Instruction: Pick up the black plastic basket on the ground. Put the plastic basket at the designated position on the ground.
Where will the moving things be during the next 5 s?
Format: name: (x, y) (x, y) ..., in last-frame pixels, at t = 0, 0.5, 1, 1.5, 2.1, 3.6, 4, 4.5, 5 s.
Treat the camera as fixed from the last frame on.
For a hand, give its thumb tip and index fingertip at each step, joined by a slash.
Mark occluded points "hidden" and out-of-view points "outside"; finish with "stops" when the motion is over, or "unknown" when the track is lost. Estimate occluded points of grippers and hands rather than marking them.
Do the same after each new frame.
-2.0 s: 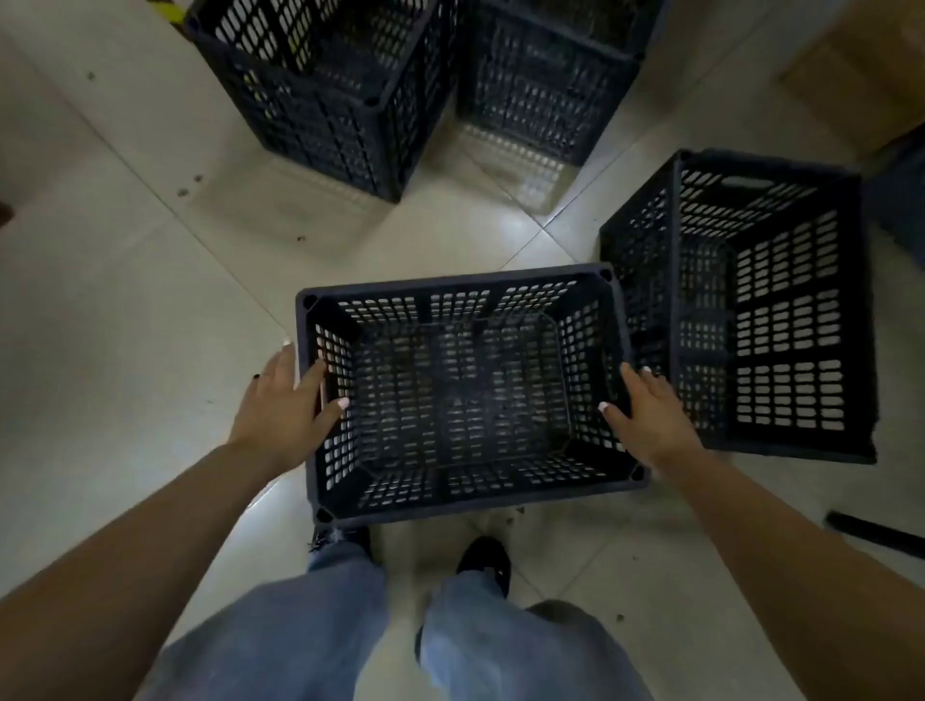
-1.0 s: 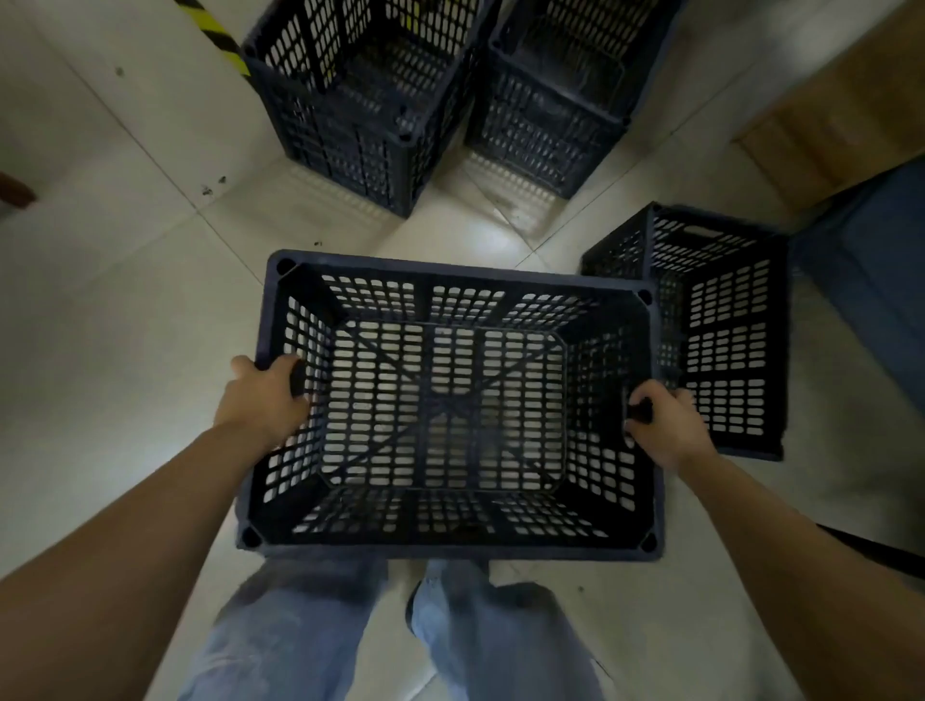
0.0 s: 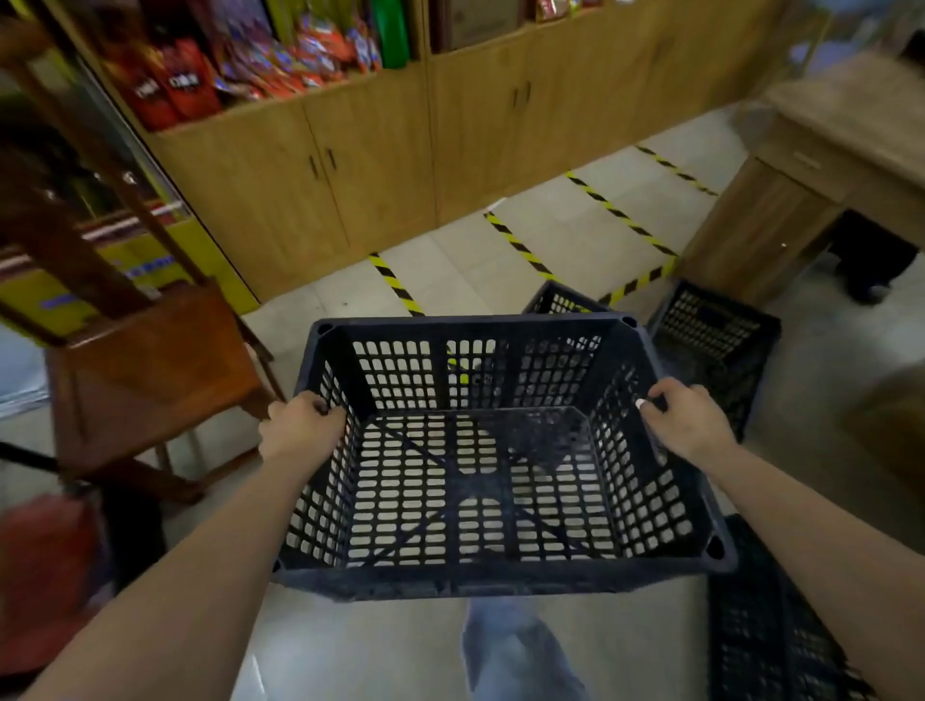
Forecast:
black plastic basket: (488, 455) (419, 277) (386, 179) (421, 151) (444, 175) (476, 239) stops
left hand: (343, 404)/(330, 409) (295, 219)/(292, 230) (305, 109)/(303, 115) (371, 94)/(370, 98) (422, 125)/(420, 130) (459, 193)/(464, 183) (467, 169)/(481, 162) (526, 213)/(547, 206) (581, 277)/(599, 270)
right hand: (641, 399)/(652, 397) (541, 233)/(555, 233) (487, 168)/(505, 169) (491, 150)/(521, 147) (488, 185)/(505, 195) (486, 238)/(509, 236) (487, 223)/(515, 226) (513, 296)/(539, 312) (536, 368)/(553, 397)

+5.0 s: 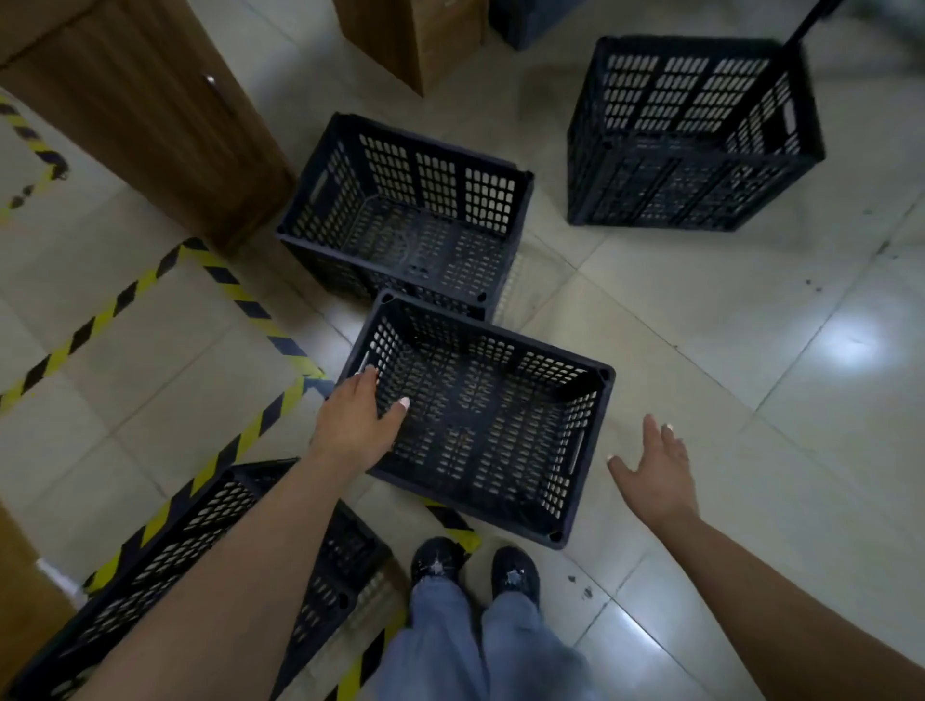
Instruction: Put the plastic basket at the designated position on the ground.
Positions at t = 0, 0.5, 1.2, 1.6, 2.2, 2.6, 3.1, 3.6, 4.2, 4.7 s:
black plastic basket: (474, 412) (467, 419) (483, 437) (482, 442) (333, 499) (230, 625) (155, 676) (132, 675) (127, 683) (103, 696)
left hand: (405, 395)/(366, 361) (392, 396)/(356, 360) (380, 418)/(348, 372) (332, 439)/(276, 403) (87, 666)/outside outside outside outside outside outside
right hand: (611, 453)/(653, 416) (564, 460)/(604, 431) (612, 457)/(629, 420) (657, 432)/(664, 375) (476, 414)/(444, 335) (306, 532)/(261, 462) (199, 609)/(159, 543) (178, 593)/(131, 531) (190, 614)/(139, 550) (159, 630)/(104, 565)

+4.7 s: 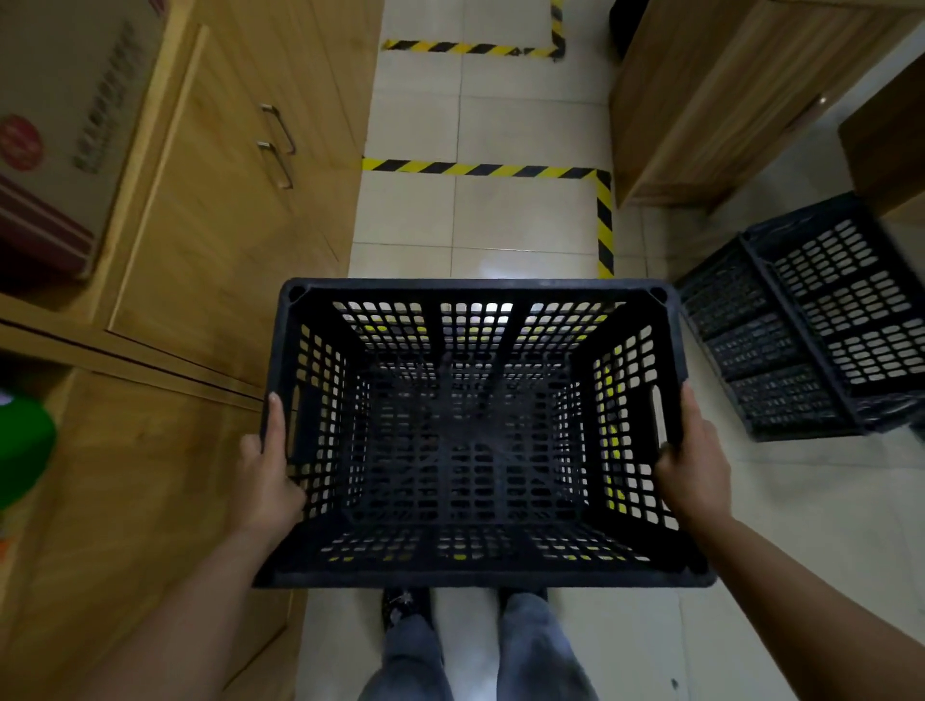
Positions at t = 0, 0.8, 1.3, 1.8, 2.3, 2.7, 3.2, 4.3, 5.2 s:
black plastic basket: (477, 431) (484, 423) (485, 423) (480, 421) (478, 421) (473, 425) (478, 442) (477, 453) (477, 444)
left hand: (287, 485)/(267, 394) (298, 476)/(282, 384) (297, 477)/(282, 384) (293, 477)/(279, 383) (293, 476)/(279, 380) (350, 501)/(291, 437) (414, 584)/(356, 493) (432, 582)/(389, 563) (340, 558)/(342, 549)
right hand: (667, 452)/(687, 382) (670, 449)/(688, 383) (669, 451)/(687, 383) (665, 454)/(685, 387) (661, 453)/(687, 388) (628, 523)/(671, 478) (601, 575)/(635, 500) (654, 566)/(644, 550) (634, 570)/(653, 563)

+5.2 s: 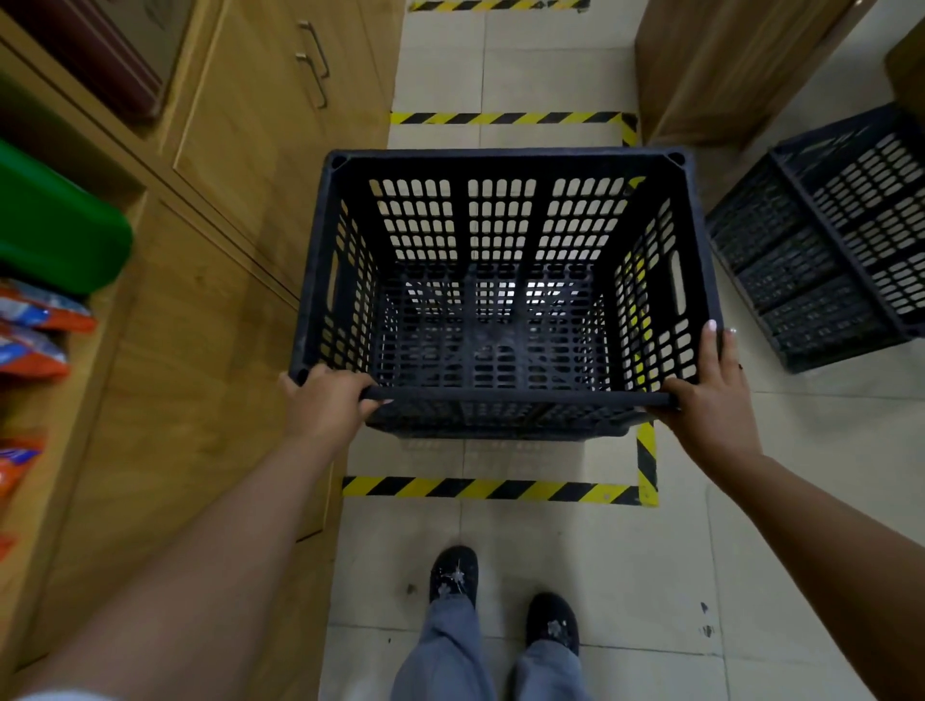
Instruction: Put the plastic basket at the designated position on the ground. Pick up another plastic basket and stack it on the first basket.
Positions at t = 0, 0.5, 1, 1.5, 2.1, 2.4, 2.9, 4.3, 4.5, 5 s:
black plastic basket: (499, 292) (497, 297) (497, 303) (497, 297) (524, 294) (526, 294) (525, 292) (533, 238) (533, 238) hidden
left hand: (373, 391)/(375, 388) (375, 407)/(375, 393) (373, 418)/(375, 405) (402, 407)/(376, 383) (437, 391)/(405, 377) (445, 388)/(409, 378) (451, 391)/(416, 375) outside outside outside
right hand: (653, 418)/(671, 408) (648, 424)/(669, 417) (644, 428)/(667, 418) (625, 418)/(660, 415) (664, 420)/(687, 410) (675, 423)/(694, 406) (673, 408)/(696, 402) outside outside outside

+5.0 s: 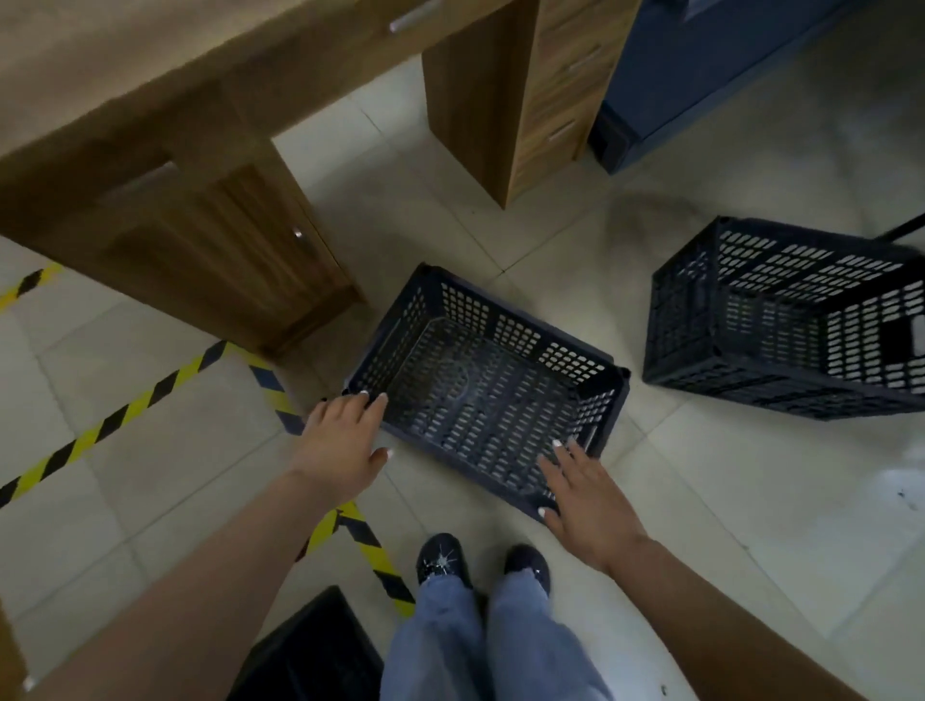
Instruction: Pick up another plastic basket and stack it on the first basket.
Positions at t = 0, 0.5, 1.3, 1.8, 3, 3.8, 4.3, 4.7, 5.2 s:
black plastic basket: (484, 387) (488, 390) (500, 383) (504, 386) (506, 429) (508, 436) (521, 448) (541, 537) outside
left hand: (393, 440)/(385, 383) (401, 438)/(407, 401) (417, 443)/(422, 438) (418, 466)/(434, 443) (430, 424)/(432, 381) (393, 417)/(408, 376) (324, 427)/(342, 356) outside/(180, 574) outside
right hand: (545, 527)/(552, 479) (507, 528)/(510, 484) (579, 504)/(569, 485) (614, 512)/(590, 482) (611, 451)/(625, 405) (633, 451)/(629, 406) (772, 471)/(735, 396) outside/(924, 450) outside

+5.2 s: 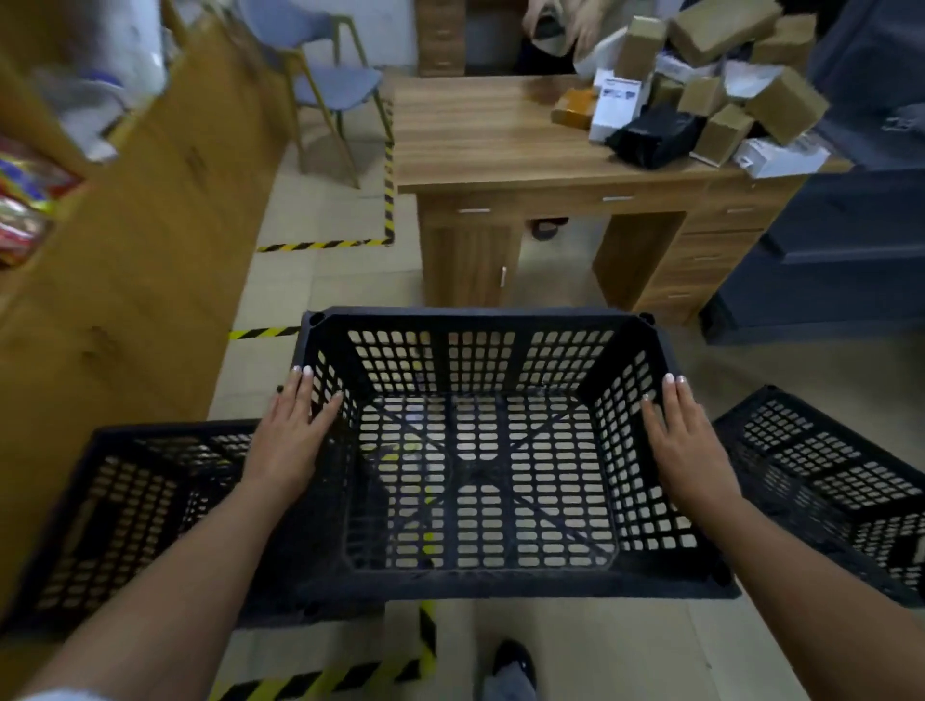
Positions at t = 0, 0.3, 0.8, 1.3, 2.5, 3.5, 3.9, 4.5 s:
black plastic basket: (488, 455) (448, 485) (389, 542) (216, 513) (21, 568) outside outside outside
left hand: (296, 437)/(336, 377) (234, 473)/(272, 399) (150, 478)/(202, 398) outside/(6, 414) outside outside outside outside
right hand: (685, 471)/(659, 408) (680, 488)/(644, 396) (644, 544)/(626, 450) (450, 470)/(418, 393) (87, 646)/(208, 568) outside (60, 670)/(103, 634) (71, 675)/(98, 580)

